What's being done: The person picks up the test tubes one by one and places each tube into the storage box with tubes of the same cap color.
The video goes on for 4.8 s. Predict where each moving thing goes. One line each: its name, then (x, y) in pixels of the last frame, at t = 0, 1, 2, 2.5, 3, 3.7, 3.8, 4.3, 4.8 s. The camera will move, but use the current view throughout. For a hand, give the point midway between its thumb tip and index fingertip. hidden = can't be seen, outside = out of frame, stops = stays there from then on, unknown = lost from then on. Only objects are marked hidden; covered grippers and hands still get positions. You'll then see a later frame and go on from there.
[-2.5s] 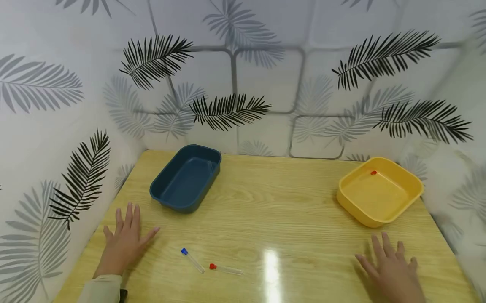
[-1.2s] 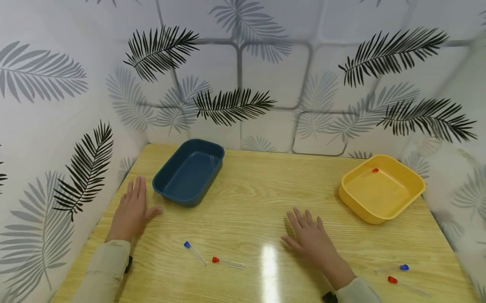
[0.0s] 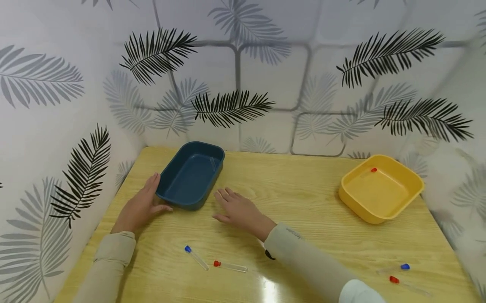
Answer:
dark blue storage box: (191, 175) (197, 174) (212, 177) (224, 181) (232, 185) (246, 189) (247, 189) (254, 193) (256, 196)
left hand: (173, 189) (180, 189) (197, 192) (208, 197) (217, 201) (230, 206) (232, 207) (238, 212) (239, 216)
right hand: (219, 200) (214, 193) (230, 195) (241, 201) (250, 204) (265, 209) (267, 209) (274, 214) (276, 218)

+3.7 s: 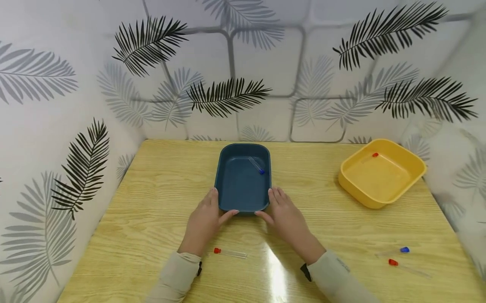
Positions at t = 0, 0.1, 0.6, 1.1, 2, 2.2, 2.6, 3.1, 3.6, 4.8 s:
dark blue storage box: (243, 178) (245, 178) (251, 182) (252, 186) stops
left hand: (228, 196) (230, 197) (236, 201) (237, 205) (239, 209) (238, 209) (248, 199) (322, 203) (372, 197) (358, 196)
right hand: (263, 198) (265, 198) (272, 203) (274, 207) (276, 210) (277, 210) (301, 201) (374, 186) (413, 170) (398, 172)

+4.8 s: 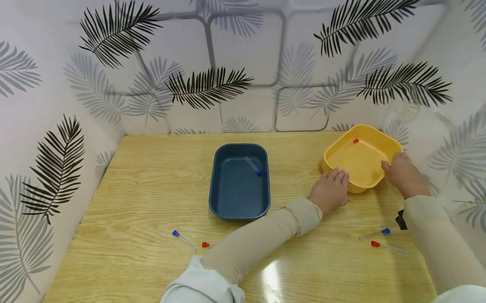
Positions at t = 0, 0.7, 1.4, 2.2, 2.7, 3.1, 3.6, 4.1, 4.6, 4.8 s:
yellow storage box: (362, 158) (354, 159) (339, 163) (324, 168) (315, 170) (309, 172) (303, 175) (302, 181) (306, 181) (308, 181)
left hand: (341, 184) (338, 187) (334, 193) (326, 201) (321, 207) (316, 209) (312, 212) (313, 219) (316, 219) (317, 219)
right hand: (379, 158) (369, 155) (353, 151) (334, 151) (325, 152) (318, 154) (313, 156) unknown

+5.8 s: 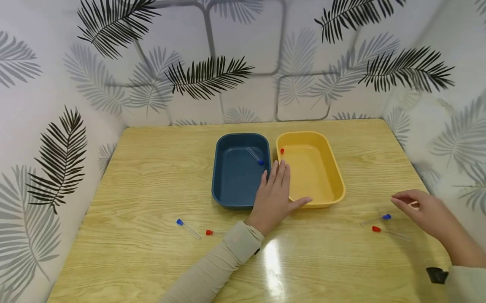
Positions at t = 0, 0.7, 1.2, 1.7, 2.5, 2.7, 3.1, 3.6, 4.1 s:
red-capped test tube: (390, 233) (390, 233) (390, 228) (388, 228) (394, 215) (395, 200) (380, 176) (341, 164) (316, 158)
right hand: (380, 194) (378, 226) (375, 224) (372, 226) (380, 210) (382, 196) (371, 174) (335, 160) (312, 155)

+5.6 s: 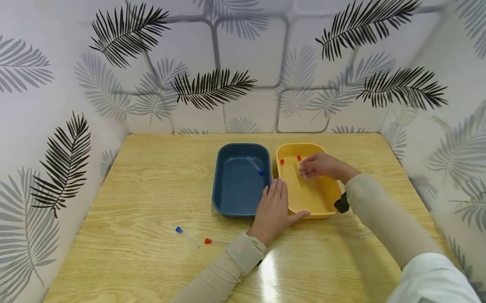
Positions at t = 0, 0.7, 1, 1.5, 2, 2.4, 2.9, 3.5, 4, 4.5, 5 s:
red-capped test tube: (302, 168) (300, 170) (299, 171) (297, 172) (287, 173) stops
right hand: (298, 166) (295, 168) (294, 169) (293, 169) (295, 168) (294, 167) (304, 162) (318, 175) (317, 181) stops

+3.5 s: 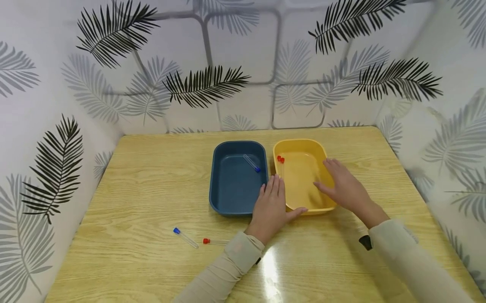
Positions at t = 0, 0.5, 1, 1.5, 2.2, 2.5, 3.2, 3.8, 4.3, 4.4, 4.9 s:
red-capped test tube: (218, 242) (218, 242) (218, 242) (218, 242) (218, 242) (218, 242) (223, 239) (225, 239) (236, 239) (241, 238) (256, 213)

